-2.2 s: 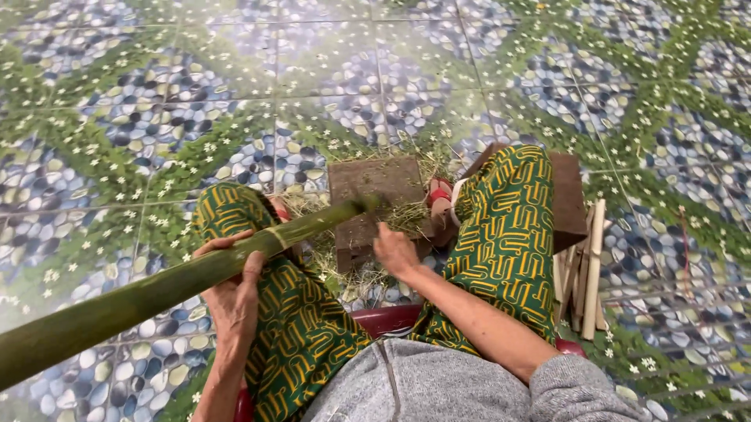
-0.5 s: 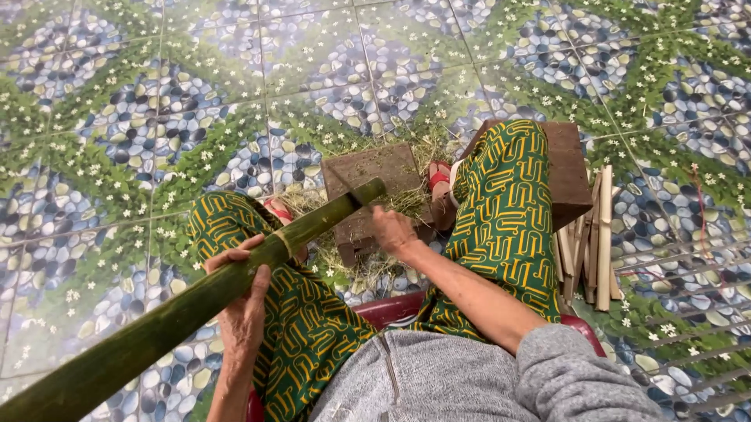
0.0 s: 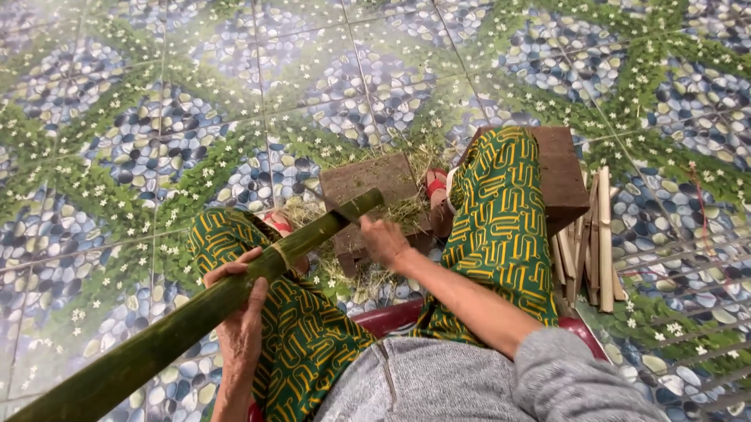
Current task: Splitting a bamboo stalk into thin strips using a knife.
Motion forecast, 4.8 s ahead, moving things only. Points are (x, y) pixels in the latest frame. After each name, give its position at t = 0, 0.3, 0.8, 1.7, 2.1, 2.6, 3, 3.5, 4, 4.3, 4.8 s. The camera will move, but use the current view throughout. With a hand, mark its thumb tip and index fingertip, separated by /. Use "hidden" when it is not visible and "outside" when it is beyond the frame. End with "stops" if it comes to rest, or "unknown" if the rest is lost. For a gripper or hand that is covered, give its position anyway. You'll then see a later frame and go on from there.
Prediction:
green bamboo stalk: (253, 272) (257, 269) (253, 272) (239, 277) (237, 280) (233, 280) (236, 282) (236, 277) (237, 279) (248, 273) (249, 269)
knife with wooden handle: (356, 223) (355, 220) (384, 212) (385, 221) (362, 237) (344, 247) (344, 251) (367, 244) (356, 252) (367, 248) (370, 246)
left hand: (261, 281)/(240, 269) (261, 280)/(240, 269) (256, 282)/(236, 271) (257, 277)/(234, 262) (255, 274)/(235, 262) (258, 273)/(238, 260) (259, 272)/(238, 262) (254, 273)/(232, 263) (263, 272)/(232, 262) (281, 271)/(252, 254) (276, 269)/(250, 254)
right hand: (368, 223)/(370, 235) (367, 227)/(370, 236) (398, 223)/(393, 234) (380, 210)/(387, 204) (350, 228)/(353, 238) (334, 241)/(340, 252) (334, 245)/(339, 255) (360, 235)/(360, 244) (343, 244)/(349, 254) (357, 238)/(360, 249) (363, 234)/(366, 244)

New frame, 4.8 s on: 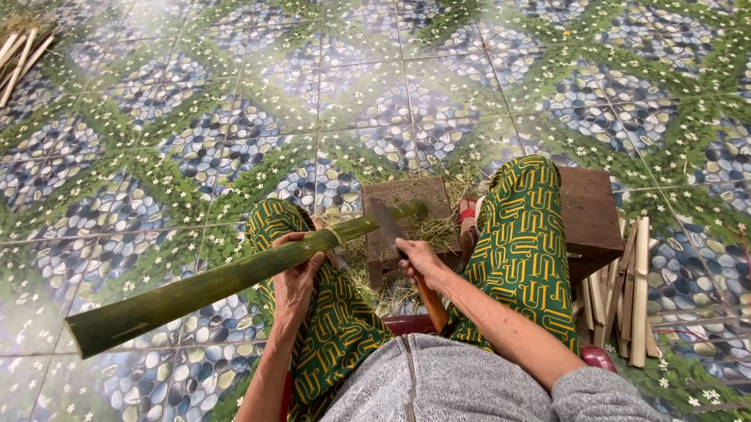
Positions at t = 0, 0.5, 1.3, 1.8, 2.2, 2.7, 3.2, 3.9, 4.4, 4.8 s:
green bamboo stalk: (298, 250) (292, 248) (291, 251) stops

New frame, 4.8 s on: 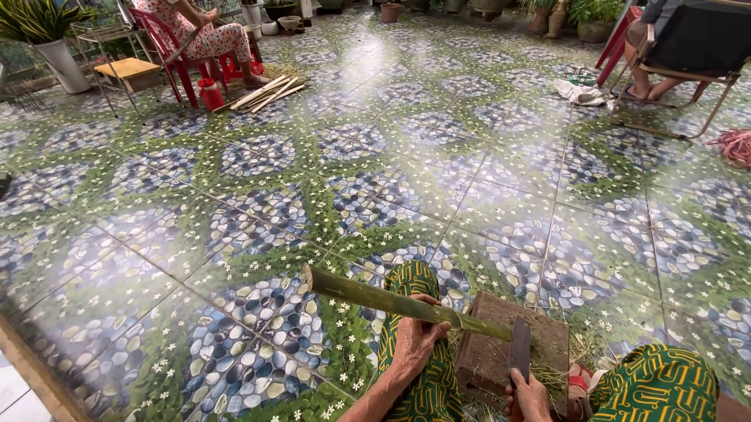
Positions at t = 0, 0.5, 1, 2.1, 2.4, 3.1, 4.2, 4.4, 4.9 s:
green bamboo stalk: (422, 311) (420, 309) (422, 307) (434, 315) (436, 317) (435, 317) (430, 349) (428, 352) (416, 333)
knife with wooden handle: (519, 374) (521, 368) (517, 367) (513, 371) (514, 371) (516, 374) (560, 354) (561, 347) (552, 347)
right hand: (514, 368)/(510, 378) (521, 364)/(517, 369) (516, 363)/(511, 367) (516, 368)/(507, 363) (519, 368)/(509, 365) (519, 366)/(510, 366) (558, 332)/(554, 343) (558, 334)/(549, 338) (548, 332)/(535, 330)

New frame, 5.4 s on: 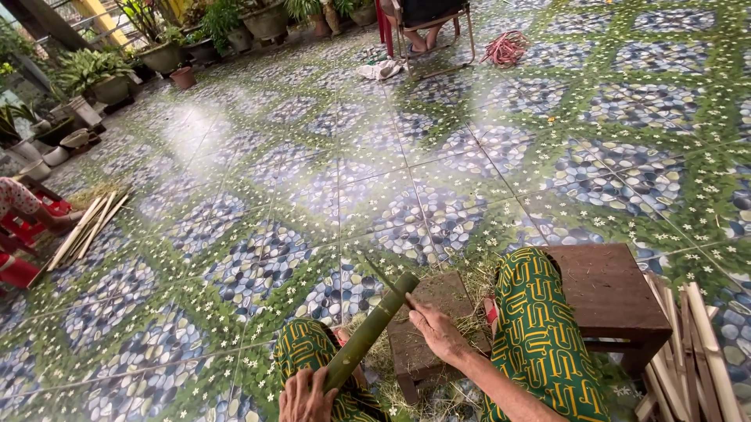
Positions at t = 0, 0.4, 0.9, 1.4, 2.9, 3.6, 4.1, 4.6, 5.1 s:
green bamboo stalk: (322, 387) (300, 407) (300, 411) (296, 418) (296, 413) (300, 415) (303, 410) stops
knife with wooden handle: (412, 305) (427, 318) (435, 308) (433, 300) (422, 288) (424, 296) (437, 266) (447, 252) (427, 294)
left hand: (338, 397)/(327, 368) (323, 414)/(307, 381) (321, 415)/(307, 380) (315, 416)/(303, 380) (316, 409)/(303, 377) stops
right hand: (413, 315)/(410, 293) (412, 321)/(419, 313) (418, 320)/(426, 295) (414, 308)/(428, 293) (407, 299)/(422, 285) (408, 296)/(430, 289) (420, 272)/(444, 278) (433, 259)/(453, 258) (411, 303)/(428, 287)

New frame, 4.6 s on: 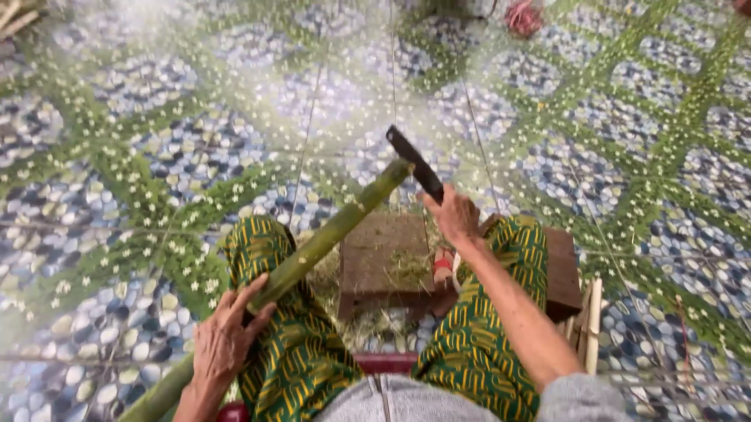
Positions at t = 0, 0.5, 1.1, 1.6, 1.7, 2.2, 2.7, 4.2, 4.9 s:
knife with wooden handle: (438, 195) (410, 228) (428, 215) (426, 218) (413, 220) (413, 214) (458, 194) (407, 216) (414, 194)
right hand: (423, 197)/(440, 202) (393, 232)/(411, 222) (407, 229)/(425, 218) (419, 227)/(426, 226) (418, 229)/(420, 221) (421, 225)/(414, 223) (461, 210)/(461, 205) (421, 220)/(420, 217) (426, 211)/(423, 205)

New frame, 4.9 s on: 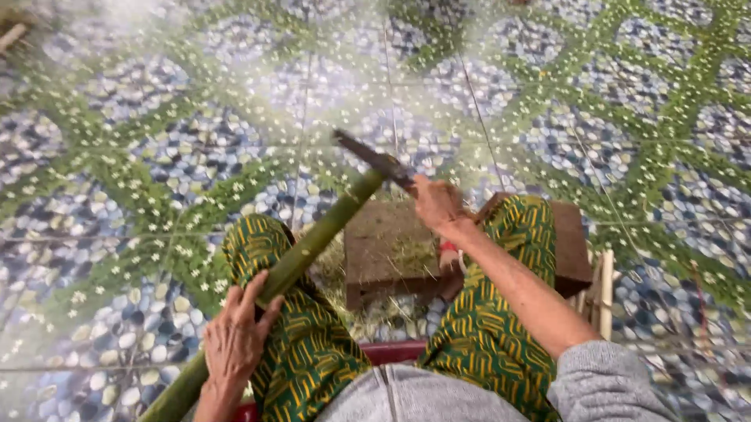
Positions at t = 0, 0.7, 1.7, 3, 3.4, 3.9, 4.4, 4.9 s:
knife with wooden handle: (411, 185) (411, 201) (419, 200) (415, 219) (419, 223) (413, 221) (408, 224) (407, 236)
right hand: (424, 202)/(421, 196) (427, 207)/(418, 208) (440, 205)/(428, 210) (411, 226)/(416, 213) (407, 227)/(418, 206) (408, 225)/(414, 208) (402, 229)/(412, 214) (403, 246)/(408, 228)

